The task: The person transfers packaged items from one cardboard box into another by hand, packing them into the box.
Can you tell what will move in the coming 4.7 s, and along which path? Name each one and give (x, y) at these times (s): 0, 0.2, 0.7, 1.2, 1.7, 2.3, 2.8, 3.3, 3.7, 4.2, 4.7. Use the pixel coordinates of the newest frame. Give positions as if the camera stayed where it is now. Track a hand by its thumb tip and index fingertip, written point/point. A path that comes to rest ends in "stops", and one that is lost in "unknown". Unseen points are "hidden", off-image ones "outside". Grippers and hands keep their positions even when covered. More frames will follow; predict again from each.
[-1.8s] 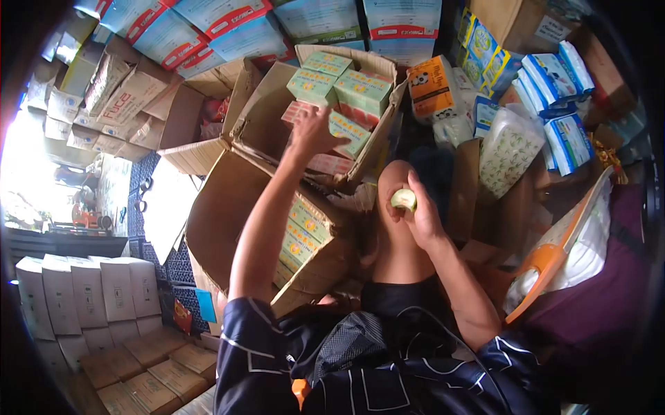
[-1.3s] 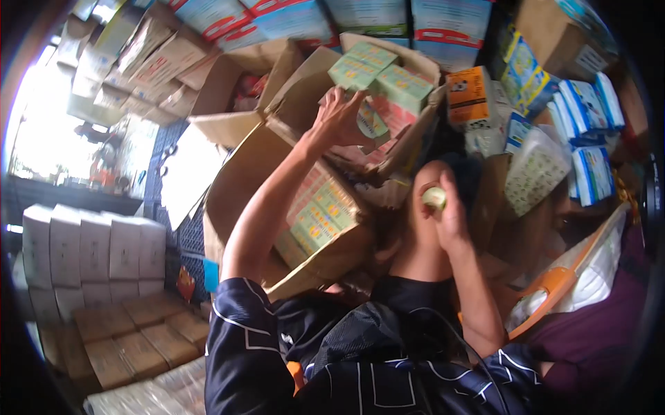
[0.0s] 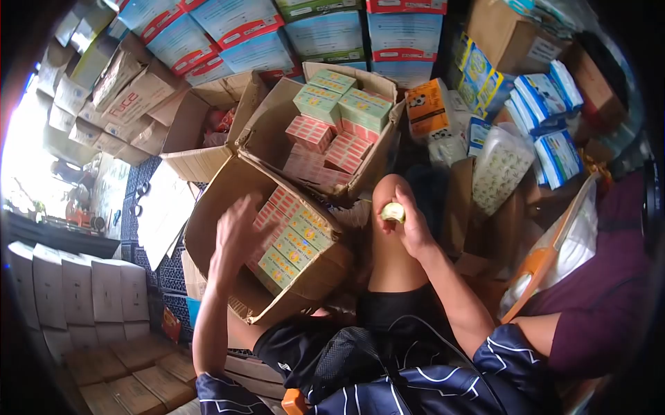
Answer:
green shrink-wrapped pack of small boxes: (365, 108) (365, 108) (368, 114) (234, 248) (245, 282) (256, 288) (263, 285) stops
partly eaten green fruit: (393, 213) (393, 213) (401, 210) (391, 213) (396, 212) (394, 213) (395, 213) (393, 215) (390, 216) (388, 215) outside
left hand: (279, 229)/(263, 198) (330, 143)/(329, 107) (362, 117)/(380, 100) (238, 259)/(257, 242) (254, 279)/(261, 272) (252, 291)/(254, 248) (278, 295)/(259, 252) (277, 291)/(259, 253) (277, 278)/(261, 264) stops
right hand: (402, 189)/(383, 212) (401, 189)/(382, 213) (408, 185)/(391, 212) (399, 189)/(384, 207) (402, 187)/(387, 209) (401, 188)/(387, 209) (403, 188)/(387, 210) (401, 189)/(384, 209) (398, 191)/(382, 214) (410, 196)/(374, 211) outside

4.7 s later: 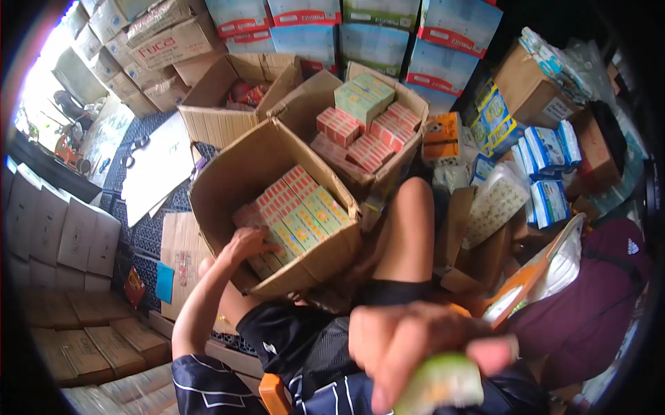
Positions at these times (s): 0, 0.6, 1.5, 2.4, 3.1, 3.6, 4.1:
green shrink-wrapped pack of small boxes: (356, 102) (356, 102) (356, 102) (306, 133) (301, 175) stops
partly eaten green fruit: (441, 386) (435, 236) (424, 181) (422, 185) stops
left hand: (281, 250)/(264, 236) (281, 250)/(264, 235) (374, 105)/(359, 74) (317, 145)/(312, 93) (310, 187)/(297, 157) stops
right hand: (517, 309)/(383, 378) (544, 403)/outside (441, 177)/(422, 179) (437, 179)/(420, 179) stops

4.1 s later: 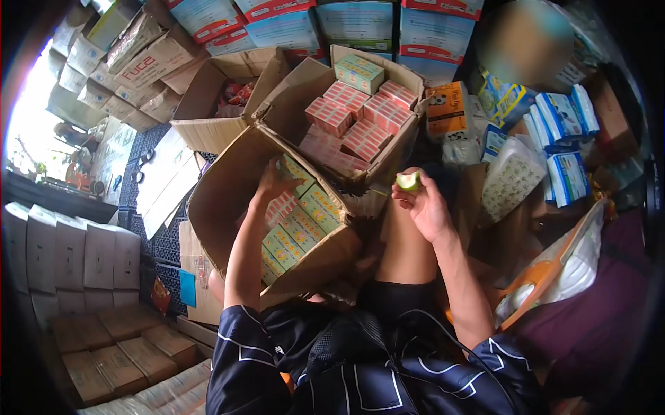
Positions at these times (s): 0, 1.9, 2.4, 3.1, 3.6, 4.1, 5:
green shrink-wrapped pack of small boxes: (295, 175) (279, 178) (287, 179) stops
partly eaten green fruit: (408, 182) hidden hidden hidden (598, 282) (430, 170) (430, 168)
left hand: (301, 183)/(283, 157) (279, 163)/(288, 163) (299, 183)/(283, 156) (297, 181)/(281, 155) (298, 181)/(288, 157) (288, 147)/(281, 141) (370, 84)/(355, 48)
right hand: (426, 173)/(408, 175) outside/(546, 409) outside/(551, 407) outside/(558, 410) (621, 291)/(571, 248) (443, 166)/(432, 173) (441, 162)/(433, 166)

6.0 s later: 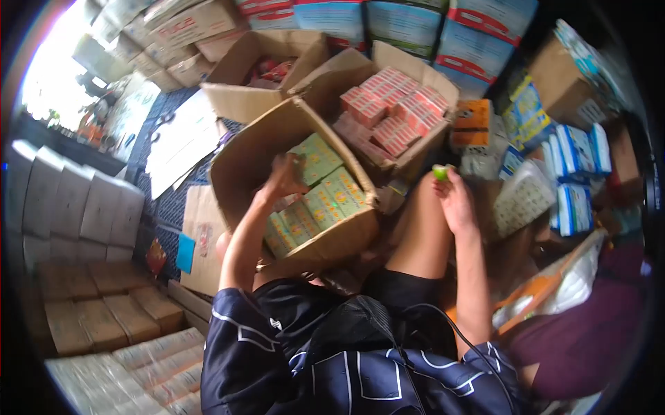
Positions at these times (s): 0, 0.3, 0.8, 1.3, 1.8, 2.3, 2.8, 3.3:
partly eaten green fruit: (442, 173) (443, 193) hidden hidden hidden hidden hidden hidden
left hand: (308, 190)/(301, 157) (305, 186)/(295, 155) (243, 253)/(238, 246) (239, 250)/(237, 253) (246, 253)/(241, 256) stops
right hand: (455, 171)/(441, 169) (475, 198)/(424, 185) unknown

